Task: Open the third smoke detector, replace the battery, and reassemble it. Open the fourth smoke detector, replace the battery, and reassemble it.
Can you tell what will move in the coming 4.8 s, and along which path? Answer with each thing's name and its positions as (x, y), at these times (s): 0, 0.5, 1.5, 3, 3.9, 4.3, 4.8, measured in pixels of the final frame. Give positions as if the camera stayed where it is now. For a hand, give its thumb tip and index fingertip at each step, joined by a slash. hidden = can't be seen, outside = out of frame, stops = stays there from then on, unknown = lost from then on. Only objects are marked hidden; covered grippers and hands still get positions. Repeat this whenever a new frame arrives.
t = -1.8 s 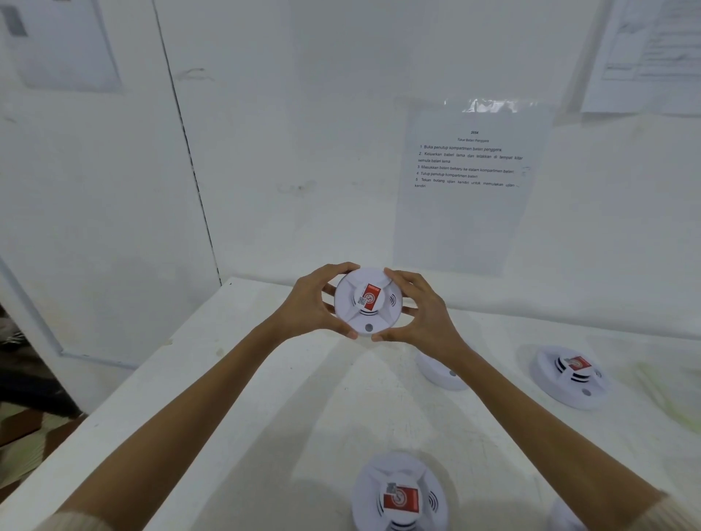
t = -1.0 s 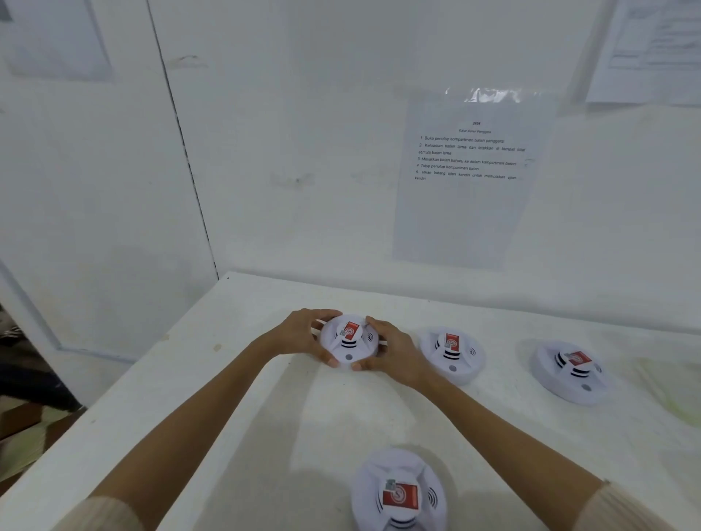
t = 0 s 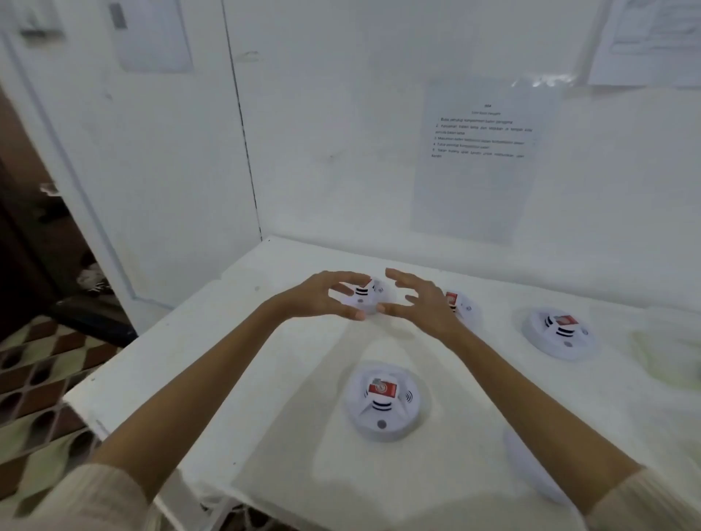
white round smoke detector: (382, 400) (381, 397) (409, 357) (389, 368) (370, 357) (461, 339) (688, 382)
white plastic back plate: hidden hidden (435, 359) (433, 343) (427, 419) stops
red battery: hidden hidden hidden (420, 390) (397, 370) (501, 352) outside
black Eveready battery: hidden hidden hidden (422, 388) (399, 366) (495, 349) outside
left hand: (363, 316)/(369, 279) (363, 443)/(364, 370) (431, 402)/(414, 330) (396, 420)/(398, 325) (374, 414)/(376, 317) (466, 398)/(461, 294) outside
right hand: (376, 307)/(386, 271) (414, 445)/(409, 379) (426, 360)/(396, 356) (415, 370)/(419, 307) (420, 358)/(408, 337) (494, 357)/(504, 310) outside

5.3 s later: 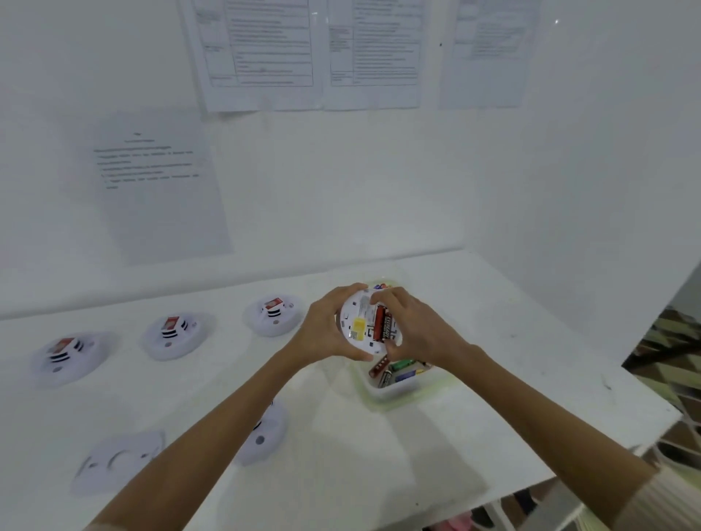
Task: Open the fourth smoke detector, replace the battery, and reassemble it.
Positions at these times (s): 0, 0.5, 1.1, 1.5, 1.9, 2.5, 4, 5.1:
white round smoke detector: (369, 322) (389, 331) (387, 332) (385, 326) (376, 305) (386, 331) (383, 333) (382, 324)
red battery: (379, 323) (394, 333) (396, 333) (397, 336) (412, 360) stops
black Eveready battery: (388, 325) (404, 333) (404, 337) (396, 317) (389, 299) (379, 311) (381, 313) (367, 375)
left hand: (374, 360)/(368, 289) (397, 368)/(391, 300) (400, 363)/(392, 299) (396, 359)/(388, 293) (392, 341)/(361, 277) (378, 370)/(374, 293) (396, 364)/(387, 296) (381, 358)/(370, 286)
right hand: (380, 347)/(371, 298) (396, 348)/(389, 300) (386, 355)/(378, 296) (408, 352)/(393, 322) (392, 315)/(395, 304) (393, 314)/(395, 306) (369, 322)/(386, 295) (399, 323)/(392, 306)

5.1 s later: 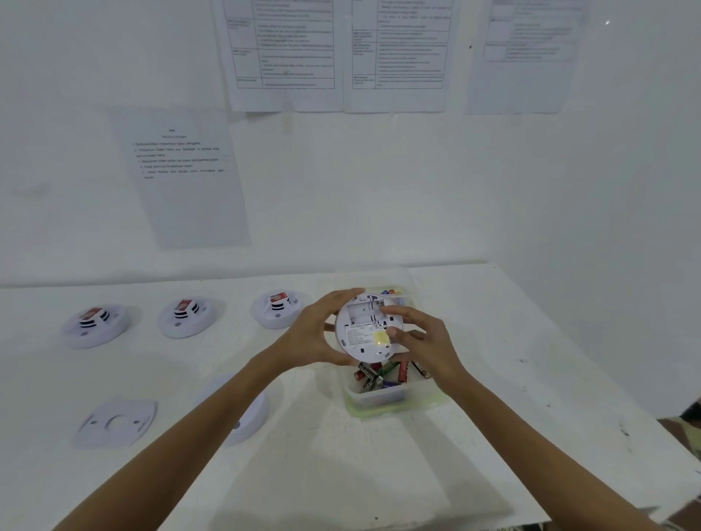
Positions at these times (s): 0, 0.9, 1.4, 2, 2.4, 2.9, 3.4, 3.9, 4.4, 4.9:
white round smoke detector: (369, 328) (356, 254) (352, 259) (347, 260) (348, 257) (348, 257) (351, 261) (353, 267) (348, 263) (349, 262)
blue and yellow battery: hidden (378, 291) (378, 291) (375, 289) (374, 230) (347, 248) (349, 254) (351, 259) (346, 256) (345, 255)
orange-red battery: hidden (389, 290) (389, 290) (389, 290) (389, 290) (389, 290) (389, 290) (386, 268) (382, 245) (353, 239)
left hand: (363, 362)/(363, 289) (354, 283)/(354, 229) (351, 287)/(348, 238) (346, 287)/(341, 238) (349, 284)/(342, 237) (348, 283)/(343, 235) (348, 287)/(344, 238) (350, 293)/(347, 244) (345, 290)/(342, 241) (350, 287)/(346, 238)
right hand: (388, 329)/(382, 312) (371, 258)/(370, 239) (379, 264)/(371, 259) (379, 290)/(374, 288) (380, 229)/(383, 225) (357, 244)/(359, 245) (361, 244)/(369, 249) (383, 292)/(382, 291) (379, 241)/(389, 233) (352, 246)/(349, 241)

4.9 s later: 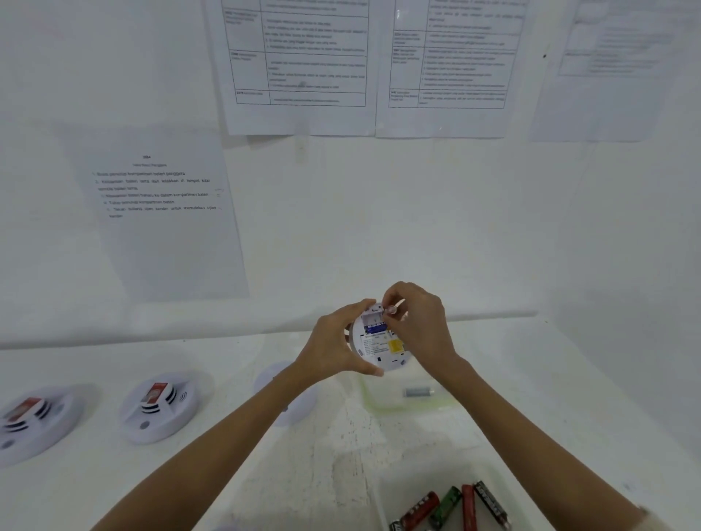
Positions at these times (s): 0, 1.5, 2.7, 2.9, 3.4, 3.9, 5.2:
white round smoke detector: (381, 337) (397, 344) outside outside outside outside outside
blue and yellow battery: (377, 328) (397, 333) outside outside outside outside outside
orange-red battery: (390, 310) (396, 323) outside outside outside outside outside
left hand: (384, 374)/(377, 303) (388, 383)/(390, 304) outside outside outside outside outside
right hand: (385, 314)/(382, 309) (405, 386)/(416, 306) outside outside outside outside outside

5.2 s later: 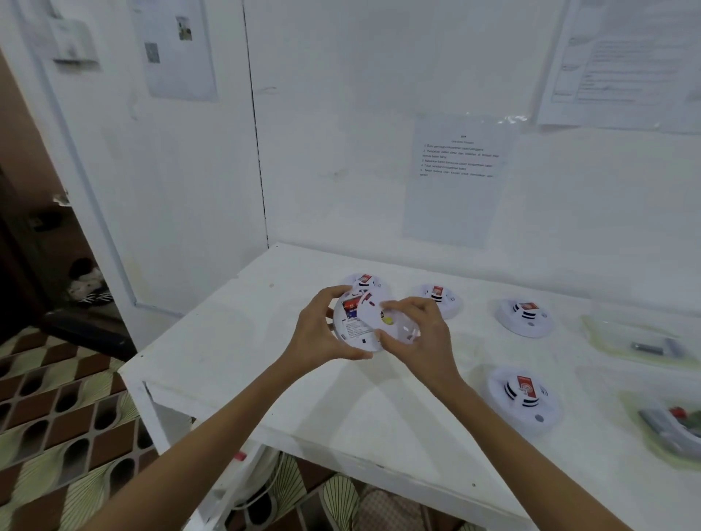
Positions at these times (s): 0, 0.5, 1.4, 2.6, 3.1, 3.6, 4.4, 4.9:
white round smoke detector: (363, 321) (374, 329) (377, 330) (373, 329) (377, 335) (380, 335) (385, 327) (382, 322)
white plastic back plate: (388, 320) (392, 321) (378, 328) (375, 325) (378, 329) (380, 332) (387, 326) (382, 319)
blue and yellow battery: (353, 313) (360, 327) hidden hidden hidden hidden hidden hidden
orange-red battery: (352, 304) (355, 321) hidden hidden hidden hidden hidden hidden
left hand: (373, 357)/(355, 292) (366, 370)/(364, 291) (383, 370)/(369, 299) (375, 370)/(366, 295) (379, 373)/(375, 296) (385, 372)/(377, 297) (395, 364)/(379, 289) (391, 357)/(374, 283)
right hand: (373, 330)/(382, 304) (387, 324)/(383, 304) (370, 342)/(366, 318) (379, 347)/(377, 301) (381, 352)/(379, 301) (385, 356)/(381, 307) (378, 349)/(385, 298) (391, 322)/(388, 291)

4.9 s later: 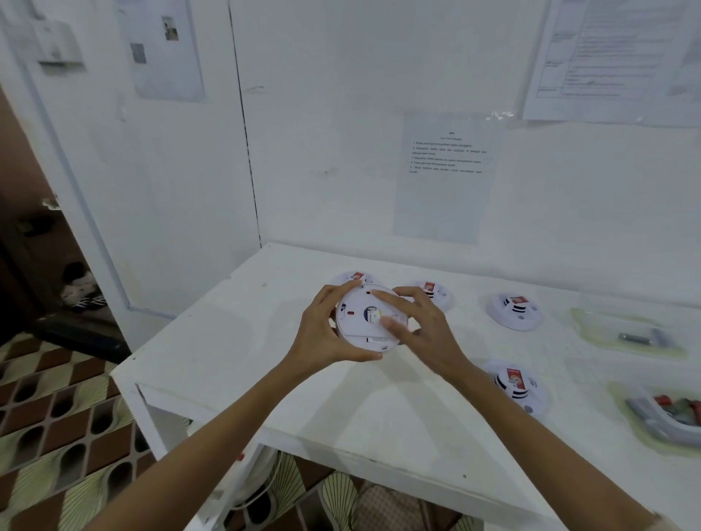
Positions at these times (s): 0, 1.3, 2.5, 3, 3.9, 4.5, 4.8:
white round smoke detector: (371, 319) (378, 328) (372, 322) (375, 325) (367, 329) (368, 333) (368, 334)
left hand: (381, 353)/(363, 280) (372, 340)/(371, 292) (366, 334)/(363, 284) (367, 352)/(367, 287) (356, 356)/(359, 292) stops
right hand: (380, 318)/(377, 288) (375, 352)/(394, 288) (372, 347)/(391, 286) (374, 365)/(392, 289) (367, 367)/(382, 294) (368, 372)/(383, 299) (369, 372)/(384, 300)

